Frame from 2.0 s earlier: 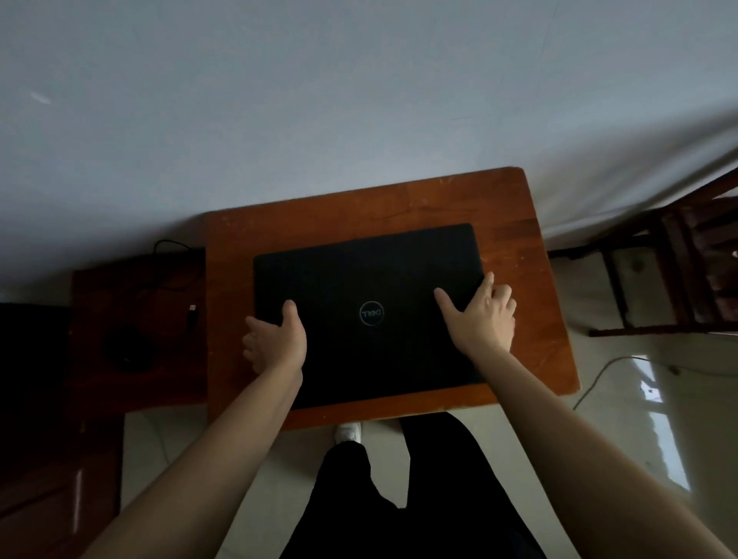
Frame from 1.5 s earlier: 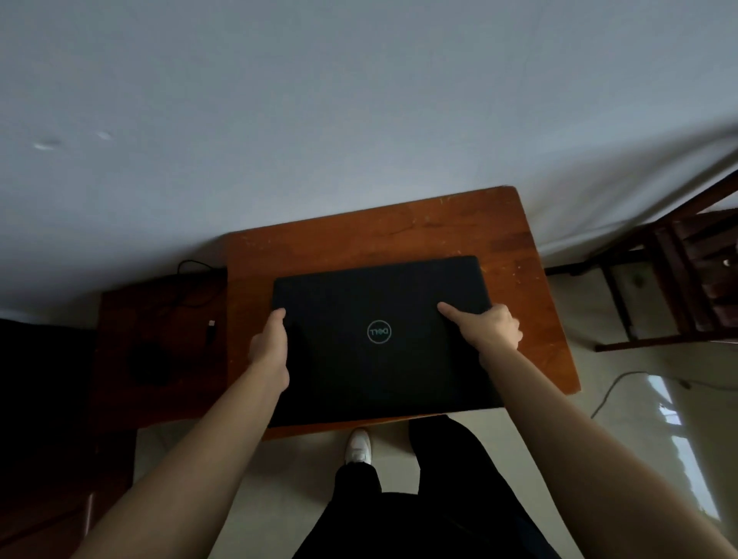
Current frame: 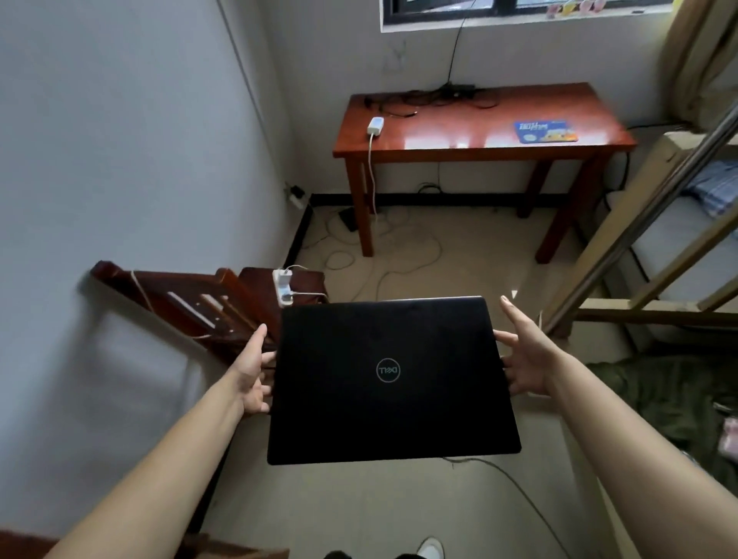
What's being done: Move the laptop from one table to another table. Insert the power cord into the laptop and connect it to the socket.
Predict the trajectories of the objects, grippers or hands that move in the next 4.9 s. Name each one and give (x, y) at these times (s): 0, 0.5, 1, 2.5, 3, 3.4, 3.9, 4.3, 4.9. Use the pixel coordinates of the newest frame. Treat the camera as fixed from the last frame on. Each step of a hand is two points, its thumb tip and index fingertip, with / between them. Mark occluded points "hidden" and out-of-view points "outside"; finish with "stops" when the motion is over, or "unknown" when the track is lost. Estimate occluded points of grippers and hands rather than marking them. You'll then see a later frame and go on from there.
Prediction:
black Dell laptop: (390, 378) (420, 246) (461, 156) (463, 134) (461, 136) (462, 128) stops
left hand: (269, 326)/(292, 357) (348, 197)/(354, 229) (408, 112)/(412, 142) (424, 108)/(420, 124) (429, 102)/(424, 126) (435, 97)/(427, 113) (436, 83)/(421, 87) (418, 95)/(404, 93) (410, 118)/(408, 114)
right hand: (498, 298)/(478, 333) (492, 184)/(481, 220) (527, 102)/(507, 138) (497, 88)/(498, 120) (496, 89)/(497, 121) (496, 89)/(501, 113) (472, 82)/(477, 89) (446, 97)/(450, 96) (420, 117)/(431, 108)

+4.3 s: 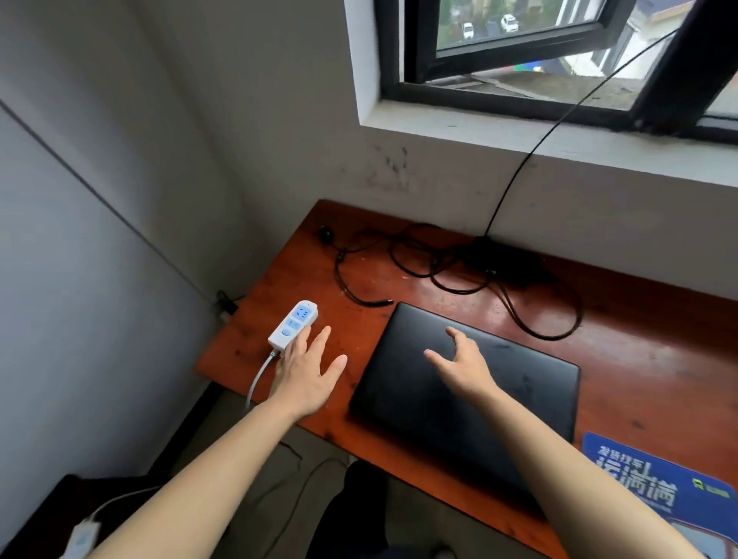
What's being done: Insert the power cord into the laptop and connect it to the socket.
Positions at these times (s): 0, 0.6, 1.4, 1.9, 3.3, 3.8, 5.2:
left hand: (343, 354)/(326, 325) (371, 318)/(376, 298) (369, 314)/(377, 308) (371, 310)/(379, 305) (380, 301)/(387, 296) (378, 314)/(379, 309) (386, 308)/(389, 308)
right hand: (425, 351)/(448, 327) (373, 347)/(415, 311) (372, 346)/(414, 316) (373, 346)/(414, 314) (372, 345)/(415, 315) (372, 349)/(415, 316) (377, 352)/(420, 322)

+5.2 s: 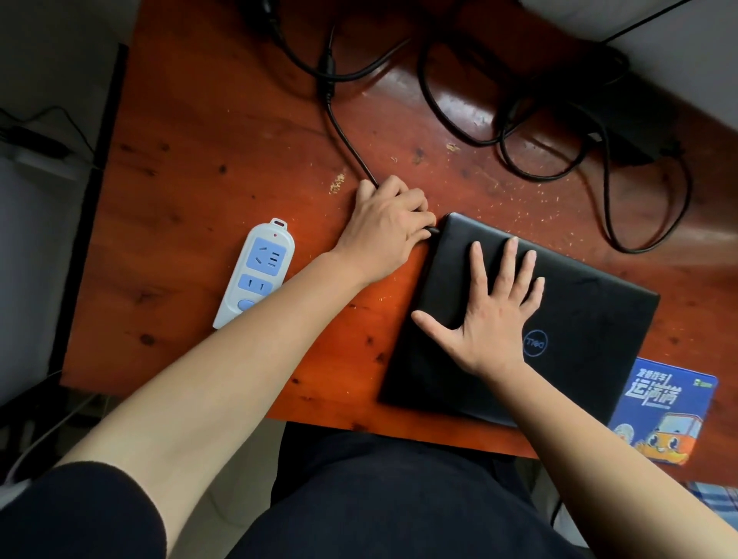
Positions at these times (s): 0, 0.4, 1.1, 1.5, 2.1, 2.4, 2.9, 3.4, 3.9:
black power cord's three-pin plug: (258, 9) (258, 9) (258, 9) (258, 9) (258, 9) (302, 136) (367, 298) (390, 342) (312, 328)
white power strip with blue sockets: (255, 277) (255, 277) (255, 277) (255, 277) (255, 277) (255, 277) (253, 290) (253, 282) (227, 303)
left hand: (431, 230)/(428, 223) (406, 224)/(406, 214) (393, 240)/(389, 189) (297, 181)/(259, 120) (238, 208)/(222, 156) (231, 194)/(221, 152) (270, 335)/(213, 292) (275, 318)/(208, 273) (244, 356)/(196, 322)
right hand: (416, 309)/(477, 246) (419, 311)/(478, 242) (466, 284)/(477, 241) (453, 229)/(470, 177) (278, 85)/(300, 40) (346, 131)/(333, 134) (389, 314)/(377, 325) (390, 367)/(383, 353) (325, 357)/(316, 324)

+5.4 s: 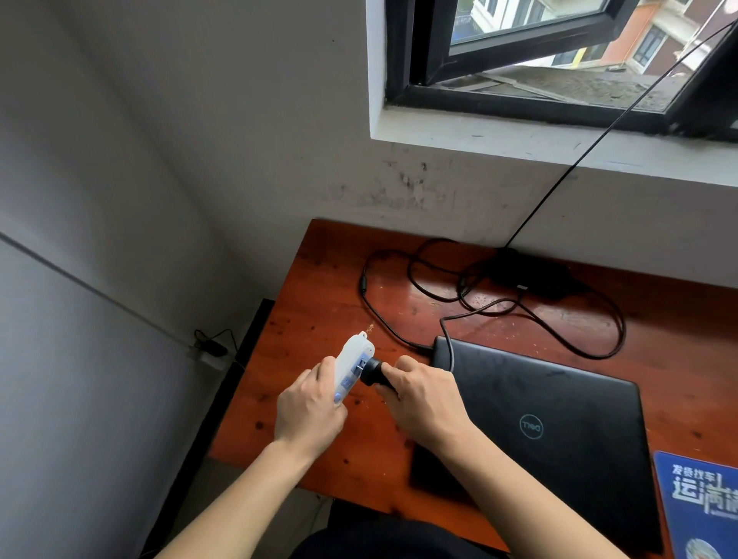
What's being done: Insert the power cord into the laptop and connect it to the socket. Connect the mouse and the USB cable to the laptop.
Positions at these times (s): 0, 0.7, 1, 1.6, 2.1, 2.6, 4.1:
black power cord's three-pin plug: (371, 371) (376, 359) (379, 359) (360, 365) (364, 359) (343, 340) (353, 355)
white power strip with blue sockets: (349, 368) (359, 358) (358, 357) (336, 379) (337, 373) (322, 357) (336, 364)
left hand: (337, 414)/(332, 379) (353, 405)/(346, 370) (360, 387)/(351, 354) (335, 323)/(357, 383) (346, 318)/(365, 364) (326, 308)/(330, 342) (309, 352)/(271, 340)
right hand: (375, 379)/(382, 368) (378, 364)/(385, 359) (381, 370)/(398, 375) (365, 367)/(386, 379) (368, 364)/(384, 373) (419, 358)/(403, 326) (407, 350)/(415, 306)

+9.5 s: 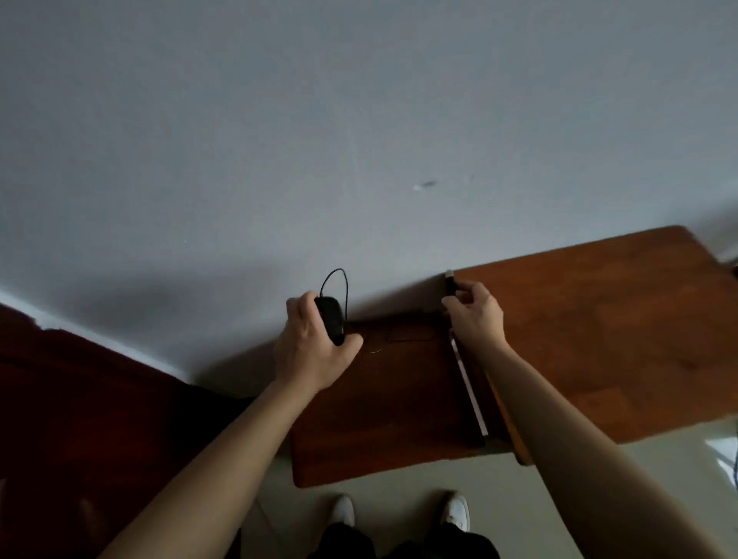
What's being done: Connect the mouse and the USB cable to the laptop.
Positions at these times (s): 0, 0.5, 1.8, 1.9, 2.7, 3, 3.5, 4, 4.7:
black wired USB mouse: (329, 320) (538, 202) outside hidden hidden hidden hidden hidden outside
left hand: (354, 336)/(317, 302) (563, 246)/(529, 152) outside outside unknown
right hand: (448, 296)/(452, 285) outside unknown

